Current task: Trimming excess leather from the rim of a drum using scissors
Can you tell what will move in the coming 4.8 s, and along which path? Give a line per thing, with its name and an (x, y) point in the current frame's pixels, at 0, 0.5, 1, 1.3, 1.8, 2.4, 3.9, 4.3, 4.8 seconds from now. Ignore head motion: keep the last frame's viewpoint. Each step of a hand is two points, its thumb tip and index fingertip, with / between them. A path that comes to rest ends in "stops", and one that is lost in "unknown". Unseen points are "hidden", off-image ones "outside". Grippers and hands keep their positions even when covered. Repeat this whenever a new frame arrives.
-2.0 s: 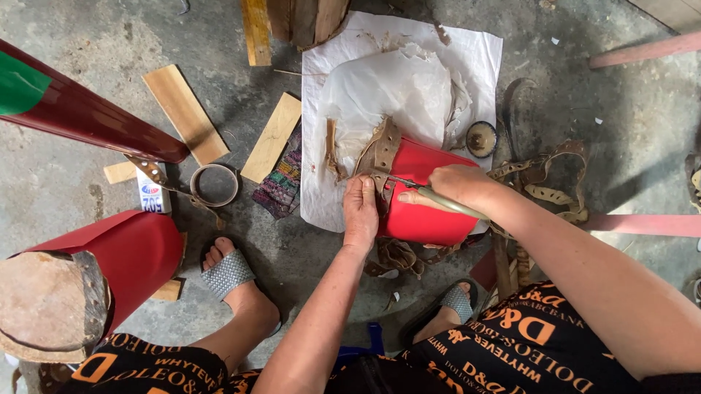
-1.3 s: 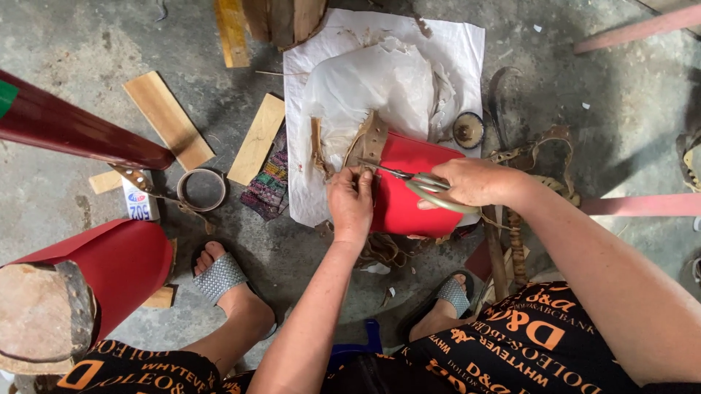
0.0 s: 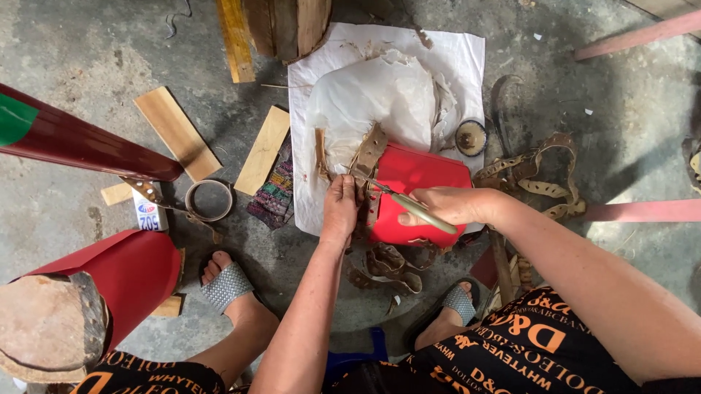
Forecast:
metal scissors: (407, 205) (404, 200) (404, 203) (405, 201) (400, 199) (411, 199) (406, 198) (399, 197) (394, 190)
right hand: (397, 217)/(417, 219) (397, 207)/(405, 224) (397, 222)/(417, 224) (400, 203)/(413, 230) (384, 232)/(416, 197) (396, 209)/(420, 219) (409, 204)/(412, 211) (388, 209)/(406, 211) (392, 191)/(403, 200)

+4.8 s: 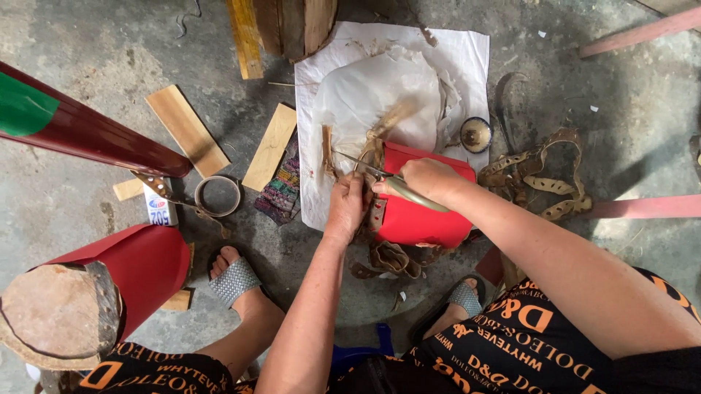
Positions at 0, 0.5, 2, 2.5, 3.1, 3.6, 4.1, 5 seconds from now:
metal scissors: (399, 186) (511, 139) (488, 220) stops
perforated leather offcut strip: (387, 256) (373, 259) (366, 268) (369, 272) (353, 273) (280, 266) (182, 129) (182, 129)
left hand: (358, 176)/(369, 197) (332, 179)/(343, 185) (343, 209)/(343, 212) (372, 230)/(353, 181) (337, 282)/(327, 243) (289, 262)/(260, 239) (352, 255)/(346, 199) (356, 236)/(355, 189)
right hand: (397, 187)/(408, 195) (494, 134)/(509, 136) (391, 221)/(395, 172) (391, 213)/(395, 165) (391, 205)/(395, 156) stops

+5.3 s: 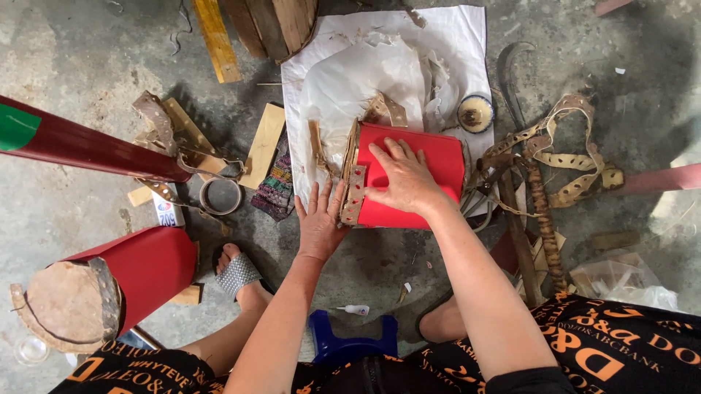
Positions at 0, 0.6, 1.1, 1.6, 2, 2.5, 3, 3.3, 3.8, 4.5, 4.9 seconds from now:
left hand: (349, 229)/(342, 181) (353, 232)/(337, 181) (360, 229)/(352, 188) (370, 224)/(360, 180) (372, 224)/(363, 180) (373, 225)/(366, 185) (372, 225)/(368, 186) (371, 225)/(367, 184) (371, 223)/(368, 181) stops
right hand: (362, 196)/(370, 147) (359, 188)/(371, 147) (359, 187)/(371, 146) (366, 189)/(371, 148) (381, 155)/(403, 111) (363, 100)/(364, 89) (366, 132)/(361, 122) (377, 148)/(373, 137) (368, 161)/(370, 150) (367, 172)/(366, 162) (379, 183)/(365, 163)

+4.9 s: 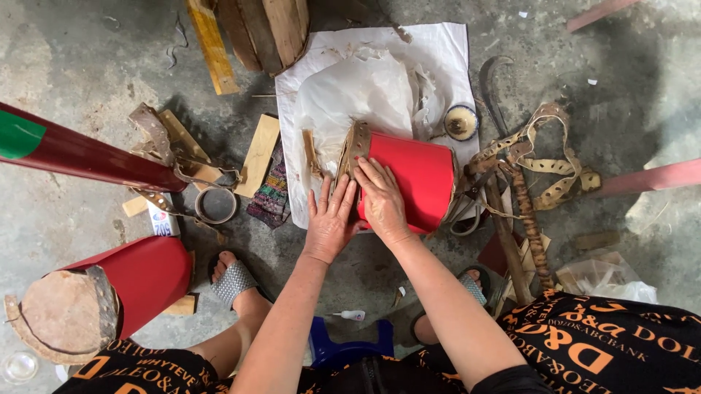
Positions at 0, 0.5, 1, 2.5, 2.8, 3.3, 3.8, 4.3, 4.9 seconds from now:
red drum with leather rim: (400, 181) (401, 182) (400, 182) (399, 182) (410, 179) (430, 174) (480, 181) (379, 179) (380, 179)
left hand: (365, 225)/(356, 182) (357, 200)/(354, 171) (358, 199)/(350, 177) (325, 202)/(335, 216) (330, 195)/(347, 210) (376, 189)/(375, 189) (420, 202)/(406, 194) (338, 234)/(312, 197) (370, 250)/(319, 193)
right hand: (369, 187)/(355, 167) (375, 180)/(356, 164) (350, 170)/(353, 149) (350, 160)/(345, 137) (380, 157)/(372, 129) (466, 163)/(463, 133) (540, 180)/(548, 151) (430, 167)/(435, 146) (422, 162)/(433, 144)

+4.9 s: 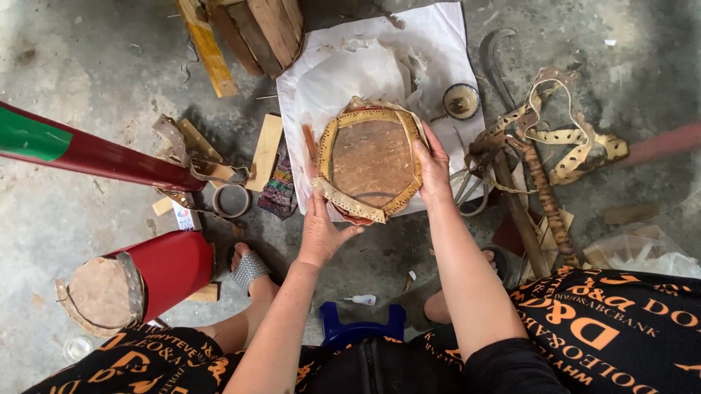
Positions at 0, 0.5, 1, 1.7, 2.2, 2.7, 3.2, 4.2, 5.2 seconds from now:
left hand: (366, 232)/(314, 181) (361, 227)/(307, 172) (361, 227)/(309, 173) (357, 225)/(313, 175) (358, 225)/(305, 171) (350, 224)/(365, 190) (379, 222)/(394, 186) (417, 194)/(410, 149) (416, 197)/(409, 153)
right hand: (410, 142)/(422, 123) (412, 144)/(421, 125) (413, 145)/(422, 126) (424, 148)/(427, 135) (426, 153)/(430, 138) (424, 155)/(429, 137) (420, 155)/(426, 137) (422, 162)/(420, 149) (425, 180)/(419, 165)

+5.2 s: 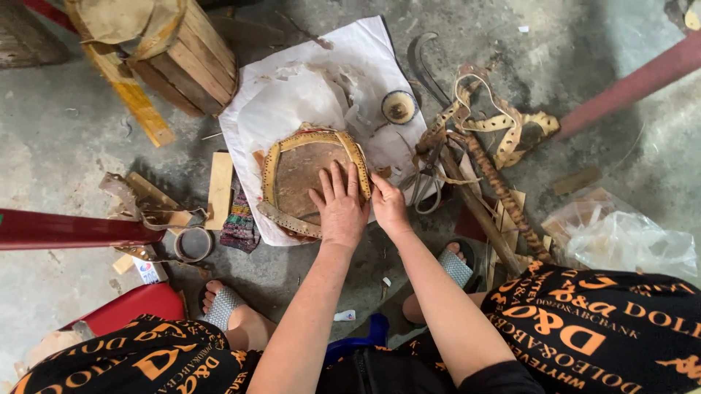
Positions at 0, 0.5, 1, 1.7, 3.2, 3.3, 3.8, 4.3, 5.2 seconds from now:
right hand: (376, 187)/(368, 174) (372, 187)/(367, 175) (364, 173)/(367, 174) (364, 174)/(368, 175) (376, 156)/(382, 156) (360, 142)/(365, 134) (311, 153)/(308, 123) (310, 155)/(308, 129) (309, 146)/(309, 131)

